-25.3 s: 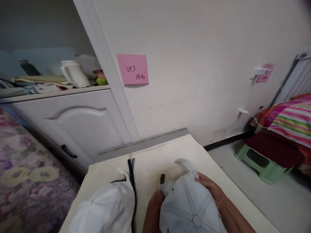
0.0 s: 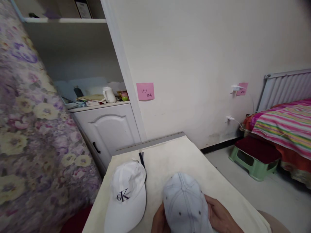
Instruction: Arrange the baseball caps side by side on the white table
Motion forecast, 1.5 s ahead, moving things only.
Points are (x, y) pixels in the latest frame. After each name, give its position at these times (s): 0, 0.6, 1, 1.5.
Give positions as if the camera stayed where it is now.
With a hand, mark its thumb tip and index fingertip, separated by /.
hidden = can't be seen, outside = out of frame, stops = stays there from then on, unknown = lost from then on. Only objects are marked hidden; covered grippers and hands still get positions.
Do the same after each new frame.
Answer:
light blue baseball cap: (186, 204) (189, 214) (189, 214) (189, 206)
left hand: (172, 203)/(177, 200) (175, 220)/(177, 207) (177, 221)/(180, 210) (169, 202)/(184, 210)

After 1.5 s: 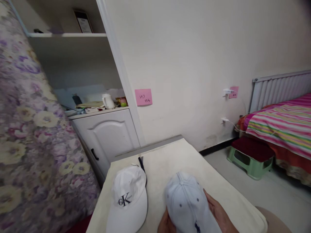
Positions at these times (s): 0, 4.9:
light blue baseball cap: (190, 205) (184, 153)
left hand: (170, 202)/(185, 209) outside
right hand: (204, 189)/(194, 191) (180, 201)/(182, 204)

